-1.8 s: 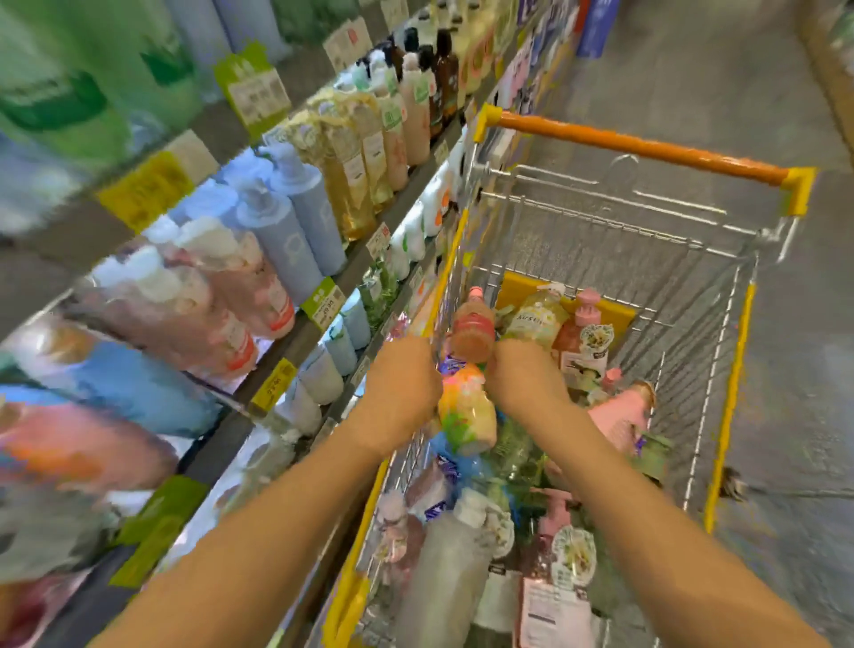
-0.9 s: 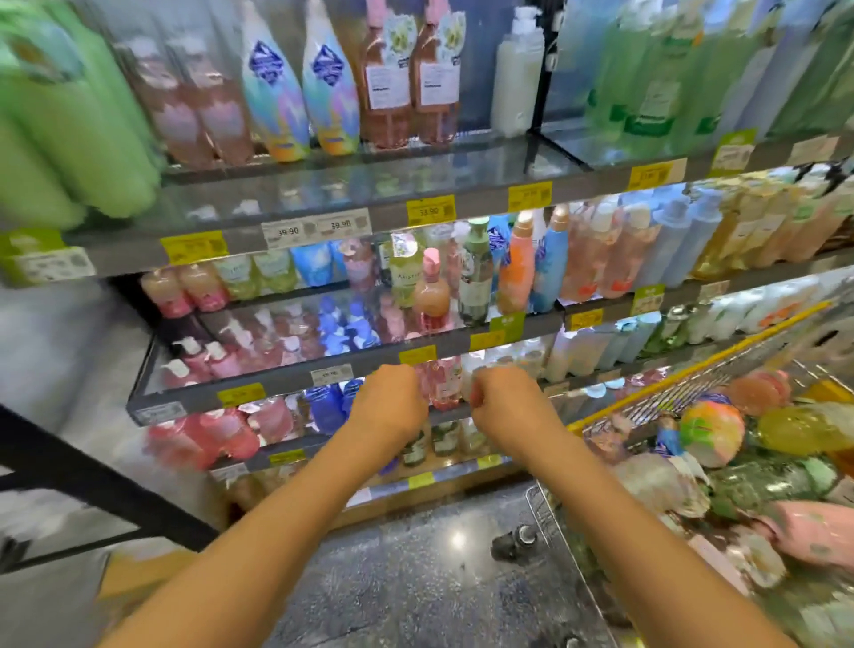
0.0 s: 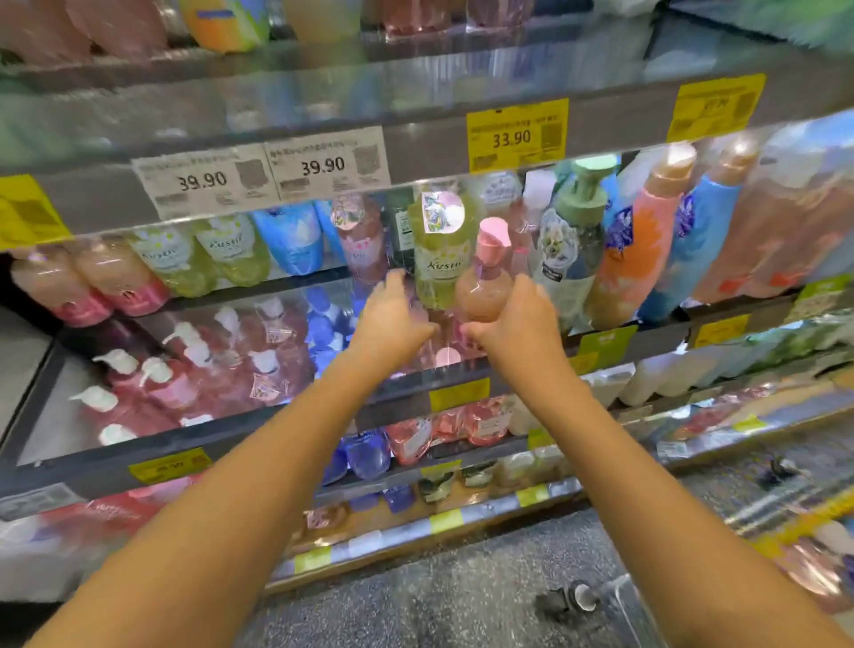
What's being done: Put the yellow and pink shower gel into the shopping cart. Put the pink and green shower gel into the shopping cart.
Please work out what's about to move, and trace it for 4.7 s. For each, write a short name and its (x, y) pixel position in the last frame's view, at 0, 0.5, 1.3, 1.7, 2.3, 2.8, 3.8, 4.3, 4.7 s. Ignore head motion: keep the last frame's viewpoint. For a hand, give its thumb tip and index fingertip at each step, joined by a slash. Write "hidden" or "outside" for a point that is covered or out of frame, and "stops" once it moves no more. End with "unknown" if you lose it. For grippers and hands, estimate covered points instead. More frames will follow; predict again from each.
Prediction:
yellow Kustie pump bottle: (443, 247) (443, 242) (484, 364) outside outside outside outside stops
peach bottle with pink pump: (483, 291) (484, 280) (598, 405) outside outside outside outside stops
left hand: (437, 323)/(407, 277) (468, 278)/(423, 234) (511, 431)/(449, 335) outside outside outside outside (567, 458)/(531, 462) (370, 397)/(368, 407)
right hand: (460, 325)/(504, 289) (456, 311)/(506, 257) (534, 453)/(606, 382) outside outside outside outside (730, 510)/(706, 507) (529, 428)/(524, 437)

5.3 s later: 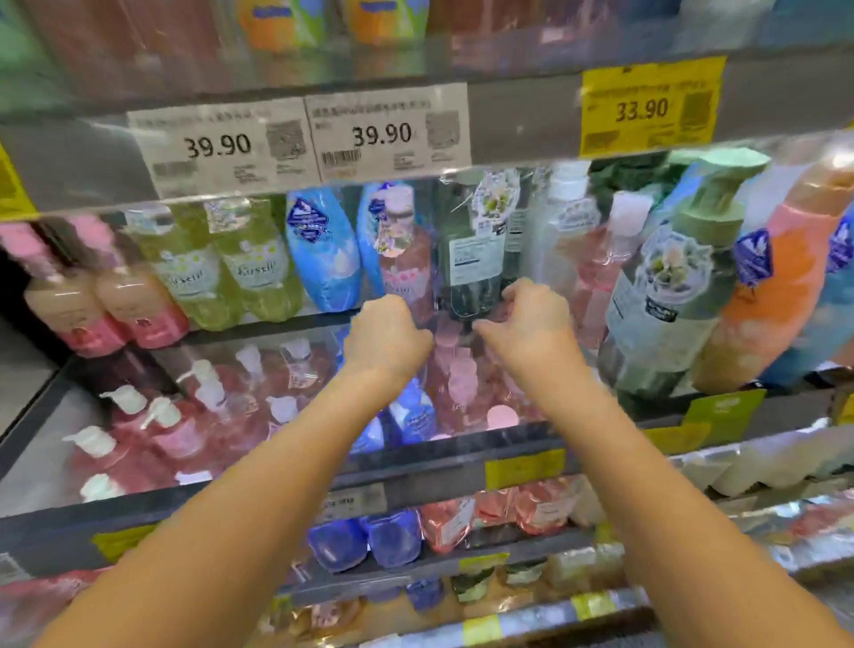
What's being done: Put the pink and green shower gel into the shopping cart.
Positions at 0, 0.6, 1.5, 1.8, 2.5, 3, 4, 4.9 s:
clear pink bottle with flower sticker: (404, 261) (405, 253) (612, 364) hidden hidden outside outside outside
dark green pump bottle: (474, 247) (474, 231) (828, 350) hidden hidden hidden outside hidden
left hand: (413, 332)/(401, 336) (436, 275)/(384, 250) (657, 386)/(561, 376) unknown
right hand: (480, 319)/(502, 301) (434, 271)/(504, 238) (597, 427)/(729, 378) unknown

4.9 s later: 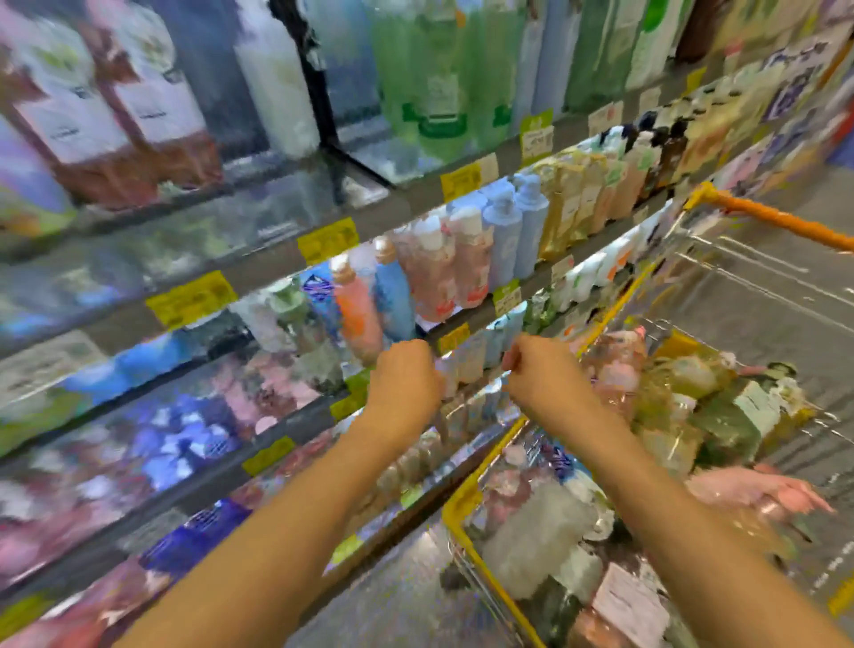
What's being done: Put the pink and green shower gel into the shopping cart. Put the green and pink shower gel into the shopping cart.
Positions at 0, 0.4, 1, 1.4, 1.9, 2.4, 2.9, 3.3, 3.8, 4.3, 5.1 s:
dark green pump bottle: (307, 341) (307, 341) (307, 341) (297, 327) (326, 334) (564, 454) (611, 563) (581, 567) (576, 568) (578, 590) (578, 590)
pink-orange bottle with gold pump: (356, 314) (356, 314) (356, 314) (350, 296) (389, 316) (654, 489) (704, 614) (680, 589) (670, 618) (675, 589) (675, 589)
left hand: (426, 363)/(419, 368) (228, 455)/(222, 468) (325, 355)/(269, 303) (332, 340)/(292, 303) (362, 355)/(329, 309) (589, 504)/(575, 414) (666, 572)/(640, 488) (642, 559)/(614, 499) (645, 556)/(602, 497) (506, 438)/(500, 445) (287, 376)/(284, 385)
right hand: (511, 364)/(504, 364) (340, 441)/(333, 440) (338, 323)/(371, 294) (329, 309)/(363, 284) (364, 337)/(397, 305) (617, 485)/(669, 454) (681, 592)/(715, 558) (666, 536)/(689, 536) (664, 564)/(698, 562) (581, 457)/(580, 462) (353, 362)/(353, 365)

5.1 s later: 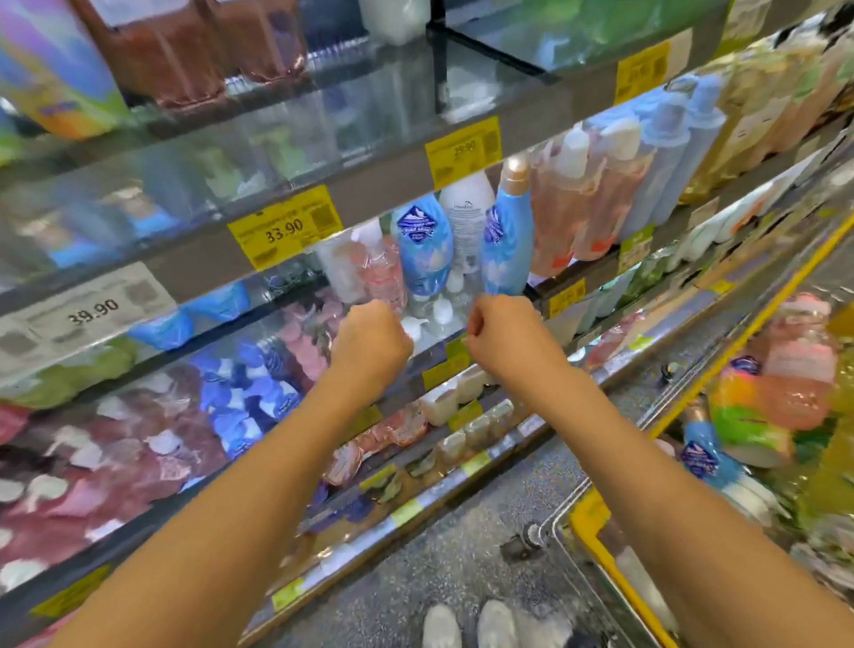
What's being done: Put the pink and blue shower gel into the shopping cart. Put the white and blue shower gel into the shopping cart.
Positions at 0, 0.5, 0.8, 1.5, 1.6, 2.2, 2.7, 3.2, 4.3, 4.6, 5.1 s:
clear pink pump bottle: (382, 267) (378, 265) (380, 271) (546, 288) (634, 293) (760, 399) (724, 405) (684, 447) (684, 447) hidden hidden
blue bottle with gold pump: (423, 243) (421, 231) (427, 239) (637, 316) (717, 344) outside (789, 423) (768, 420) (777, 420) stops
left hand: (387, 337)/(384, 349) (399, 276)/(358, 249) (403, 282)/(368, 253) (584, 329)/(549, 253) (679, 348)/(643, 257) (834, 426)/(775, 365) (779, 420)/(721, 399) (724, 409)/(707, 406) (411, 377)/(416, 382) (362, 326)/(368, 329) (369, 274)/(321, 251)
right hand: (479, 326)/(474, 329) (400, 243)/(435, 188) (399, 252)/(431, 213) (606, 334)/(688, 270) (692, 355)/(800, 290) outside (816, 371)/outside (810, 417)/(842, 404) (501, 375)/(491, 383) (448, 313)/(441, 320) (390, 254)/(413, 227)

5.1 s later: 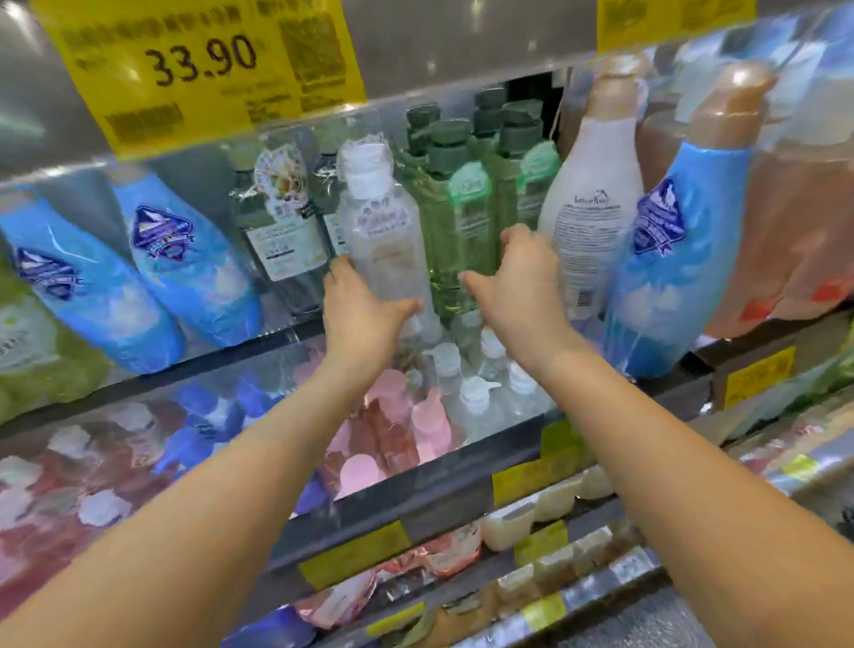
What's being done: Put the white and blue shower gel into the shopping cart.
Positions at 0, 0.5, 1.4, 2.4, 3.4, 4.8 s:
translucent white pump bottle: (384, 247) (384, 255) (564, 290) hidden outside hidden
left hand: (425, 299)/(363, 261) (433, 279)/(356, 242) (580, 358)/(508, 281) unknown
right hand: (460, 270)/(500, 236) (462, 276)/(501, 240) (618, 286)/(727, 262) unknown

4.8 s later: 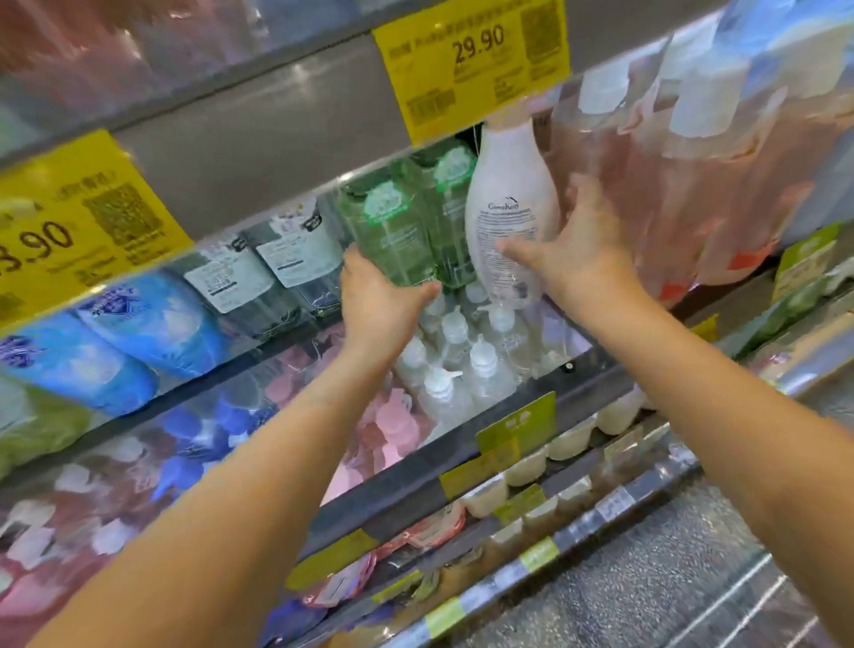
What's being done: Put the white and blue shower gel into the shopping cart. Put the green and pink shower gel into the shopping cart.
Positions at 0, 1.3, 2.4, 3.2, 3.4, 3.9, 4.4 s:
light green bottle with dark pump: (391, 230) (757, 439) hidden outside outside outside outside
left hand: (442, 281)/(366, 243) (845, 576)/(844, 426) unknown

